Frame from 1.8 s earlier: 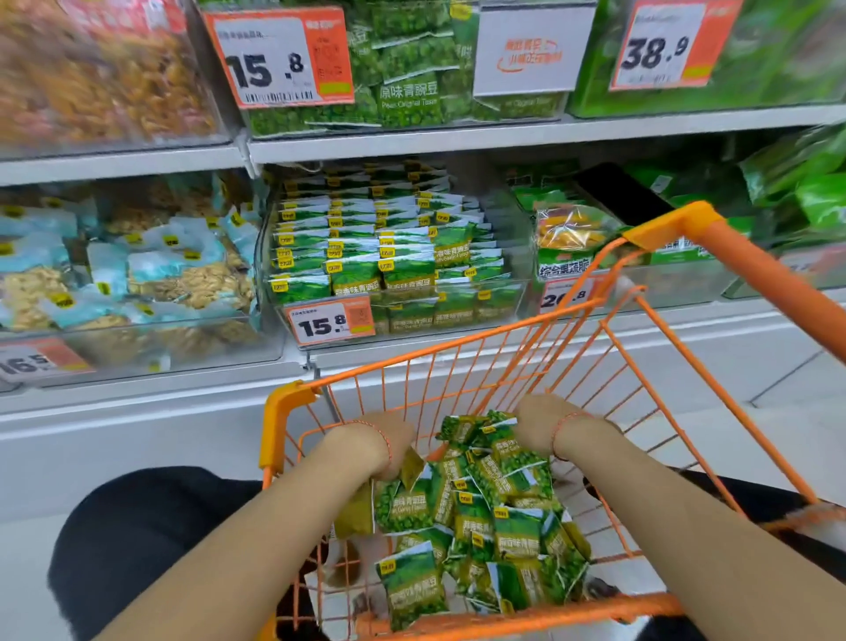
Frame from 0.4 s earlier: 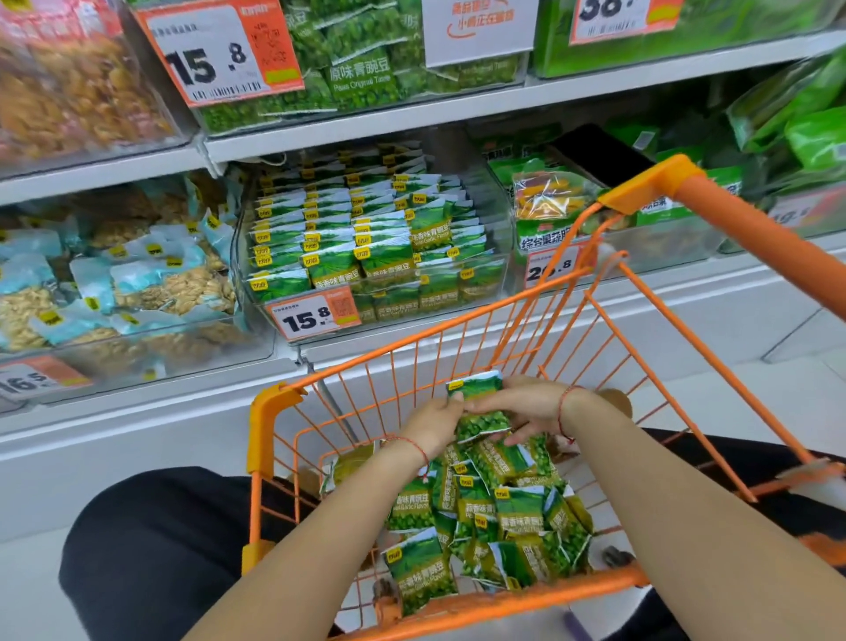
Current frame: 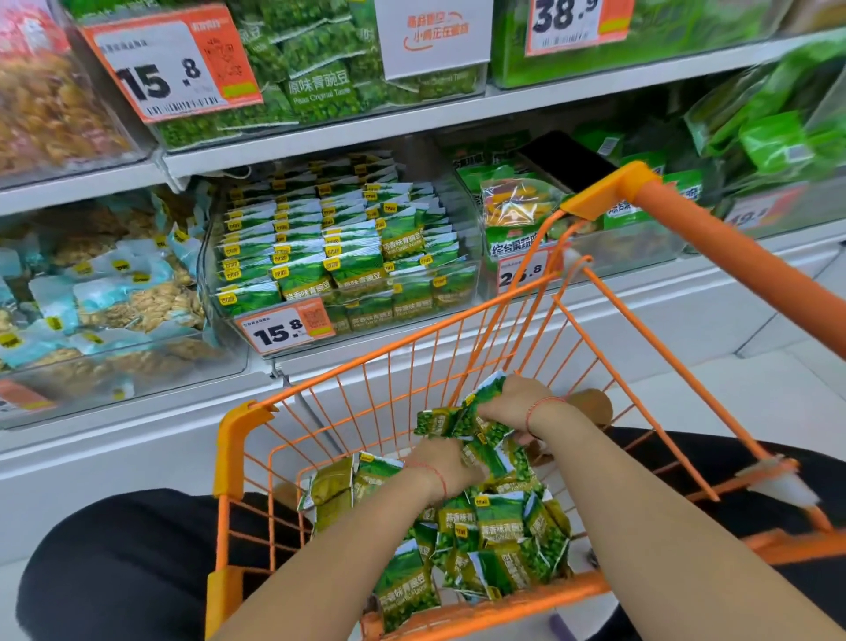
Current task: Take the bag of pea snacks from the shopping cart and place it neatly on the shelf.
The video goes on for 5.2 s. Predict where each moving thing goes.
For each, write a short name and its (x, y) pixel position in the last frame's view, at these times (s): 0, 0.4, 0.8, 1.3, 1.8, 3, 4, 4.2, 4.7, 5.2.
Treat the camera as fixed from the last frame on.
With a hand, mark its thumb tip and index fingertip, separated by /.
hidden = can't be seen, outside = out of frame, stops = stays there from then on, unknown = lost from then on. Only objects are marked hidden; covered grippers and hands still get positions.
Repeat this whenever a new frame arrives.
small stack of green pea snack bags: (482, 407) (489, 406) (455, 415) (452, 412) (472, 313) (414, 247) (410, 252) stops
green pea snack bag: hidden hidden hidden hidden hidden hidden hidden hidden (460, 458) (434, 414)
left hand: (490, 467)/(462, 463) (433, 431)/(418, 429) (440, 432)/(444, 431) (443, 426)/(447, 414) (395, 323)/(412, 314) (333, 310)/(350, 306) (339, 313)/(355, 311) (371, 328)/(389, 325) (455, 492)/(446, 461) (426, 399)/(417, 392)
right hand: (477, 407)/(497, 406) (481, 393)/(494, 394) (462, 388)/(449, 401) (441, 385)/(440, 404) (444, 333)/(449, 307) (396, 250)/(413, 200) (411, 247)/(423, 197) (408, 242)/(433, 198) (422, 268)/(433, 229) (424, 265)/(407, 267)

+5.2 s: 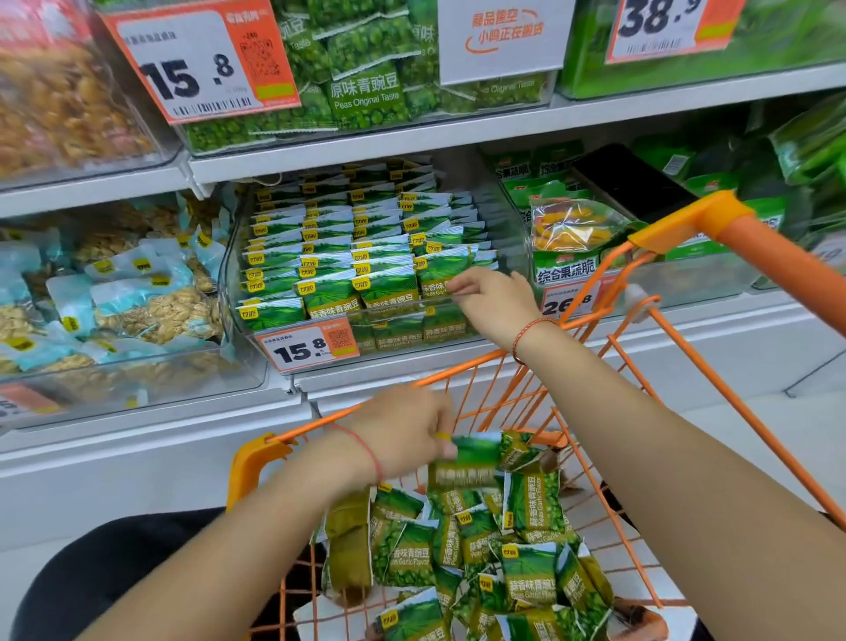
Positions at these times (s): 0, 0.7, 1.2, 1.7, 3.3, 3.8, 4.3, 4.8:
green pea snack bag: (465, 461) (456, 271) (459, 271) (451, 262) (450, 280) stops
left hand: (458, 446)/(449, 438) (443, 255)/(437, 249) (459, 280)/(444, 257) (457, 269)/(443, 226) (461, 274)/(435, 230) (461, 274)/(435, 230) (459, 270)/(430, 218) (383, 544)/(378, 537)
right hand: (461, 289)/(443, 289) (485, 281)/(476, 249) (479, 284)/(471, 249) (469, 273)/(459, 233) unknown

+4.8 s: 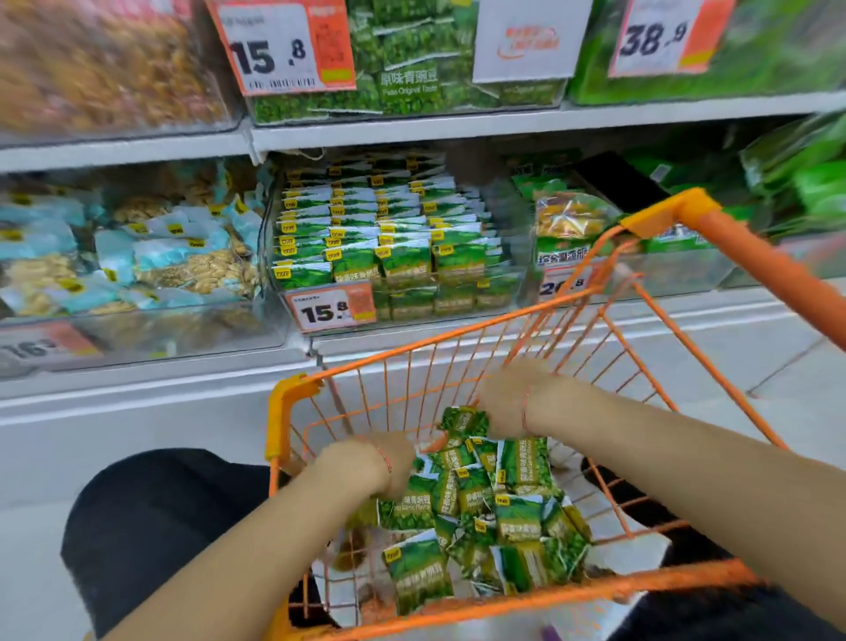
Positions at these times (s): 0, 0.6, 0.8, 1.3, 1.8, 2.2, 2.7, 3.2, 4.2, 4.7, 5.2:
small stack of green pea snack bags: hidden hidden (453, 459) (453, 429) (490, 451) (493, 448) (474, 435) (471, 428) (488, 422) (486, 422) (490, 390)
left hand: (393, 483)/(387, 478) (423, 493)/(417, 477) (450, 440)/(441, 434) (458, 396)/(455, 392) (400, 473)/(415, 460) (443, 479)/(436, 458) (460, 430)/(463, 417) (464, 414)/(466, 392) (477, 407)/(465, 414) (484, 398)/(471, 411) (491, 376)/(493, 360)
right hand: (501, 420)/(511, 422) (510, 502)/(518, 495) (501, 453)/(517, 443) (465, 368)/(456, 394) (487, 446)/(494, 417) (498, 430)/(507, 402) (490, 414)/(499, 390) (487, 415)/(476, 415) (489, 388)/(481, 399) (480, 416)/(471, 406) (480, 404)/(462, 373)

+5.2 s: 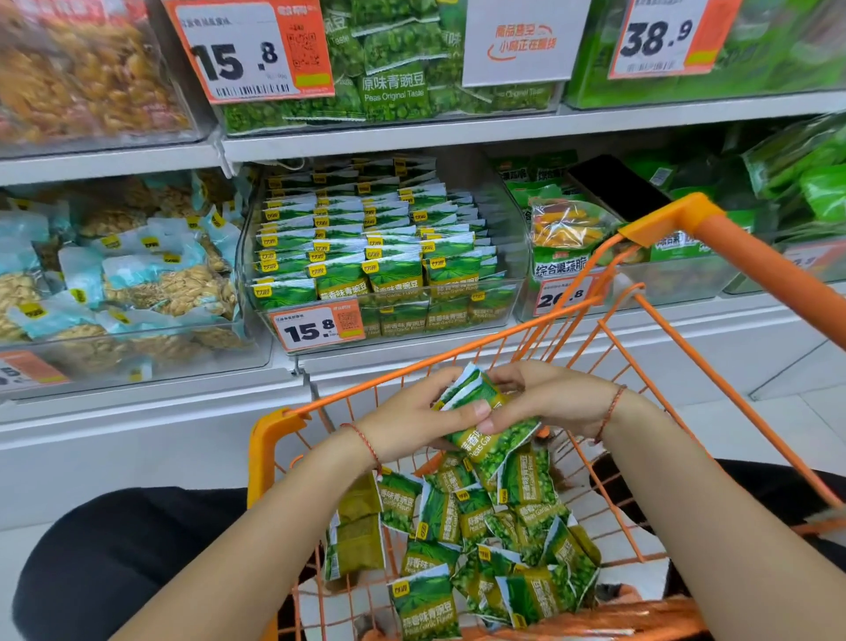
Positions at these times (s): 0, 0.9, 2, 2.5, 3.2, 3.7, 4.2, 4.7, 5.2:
small stack of green pea snack bags: (486, 416) (458, 207) (453, 181) (451, 182) (467, 194) stops
small stack of green pea snack bags: hidden hidden hidden hidden hidden hidden (499, 471) (494, 441) (469, 427)
left hand: (487, 403)/(490, 384) (485, 219)/(454, 197) (466, 183)/(447, 139) (446, 181)/(440, 153) (465, 243)/(469, 236) (425, 504)/(407, 483) (489, 509)/(457, 451) (450, 463)/(456, 446) (451, 393)/(455, 389)
right hand: (477, 434)/(457, 397) (508, 206)/(519, 198) (506, 208)/(505, 183) (508, 208)/(507, 181) (507, 219)/(500, 198) (509, 402)/(532, 418) (526, 482)/(529, 453) (500, 457)/(516, 447) (459, 410)/(456, 404)

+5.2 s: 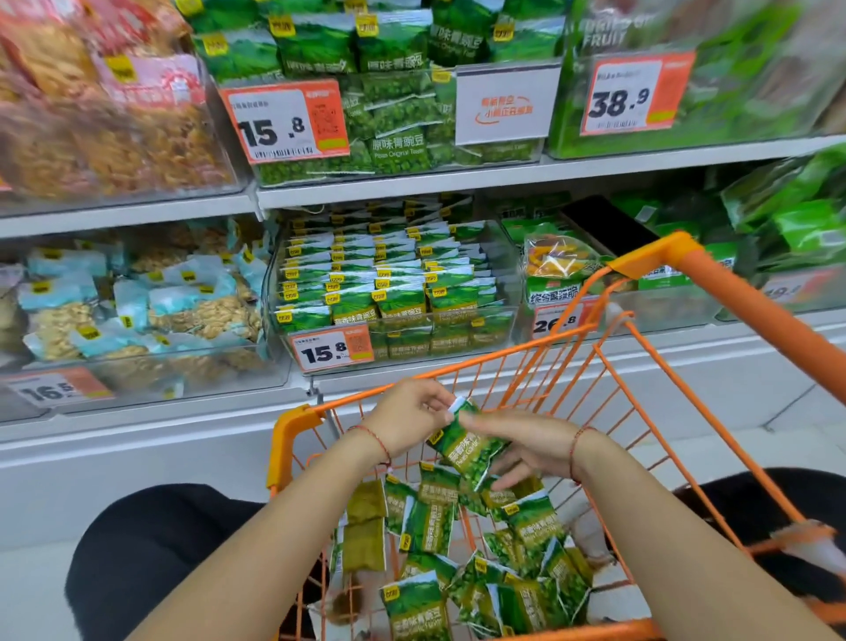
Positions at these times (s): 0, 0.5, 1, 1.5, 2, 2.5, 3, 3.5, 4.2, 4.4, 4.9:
small stack of green pea snack bags: (467, 441) (500, 460) (484, 454) (491, 441) (466, 298) (477, 226) (478, 244) (474, 239) (470, 231) (471, 234) (465, 236)
left hand: (451, 410)/(454, 406) (438, 537)/(420, 526) (458, 426)/(456, 427) (483, 403)/(473, 402) (481, 304)/(481, 285) (485, 241)/(465, 202) (475, 258)/(475, 225) (477, 251)/(464, 219) (467, 236)/(470, 194) (459, 230)/(466, 194) (473, 246)/(476, 225)
right hand: (455, 423)/(456, 421) (495, 453)/(513, 435) (484, 417)/(478, 419) (483, 437)/(467, 420) (462, 276)/(465, 280) (503, 252)/(511, 233) (504, 270)/(510, 240) (504, 280)/(510, 247) (505, 280)/(511, 248) (505, 281)/(511, 248) (502, 264)/(516, 222)

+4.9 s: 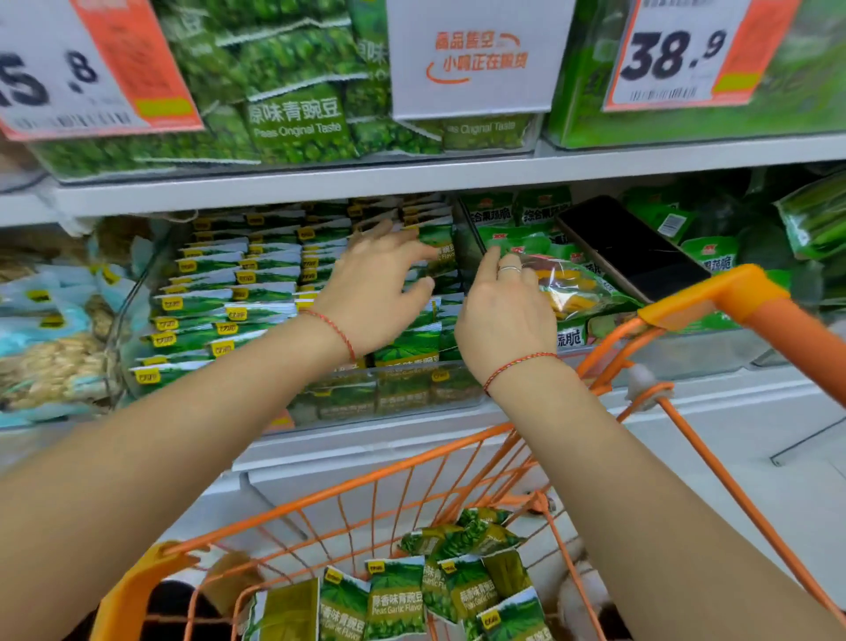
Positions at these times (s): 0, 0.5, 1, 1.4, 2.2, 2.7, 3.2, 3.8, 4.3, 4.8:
small stack of green pea snack bags: hidden hidden outside outside (377, 578) (393, 549) (396, 567) (391, 608) (384, 610) (384, 304)
left hand: (435, 271)/(441, 238) outside outside outside outside/(319, 581) (374, 599)/(350, 473) (358, 574)/(349, 514) (358, 588)/(342, 509) outside/(422, 477) (405, 336)/(385, 282)
right hand: (476, 296)/(498, 235) (465, 482)/(502, 540) outside outside (435, 557)/(436, 530) (418, 536)/(456, 479) (415, 578)/(432, 543) outside/(394, 564) outside/(363, 559) (501, 267)/(513, 239)

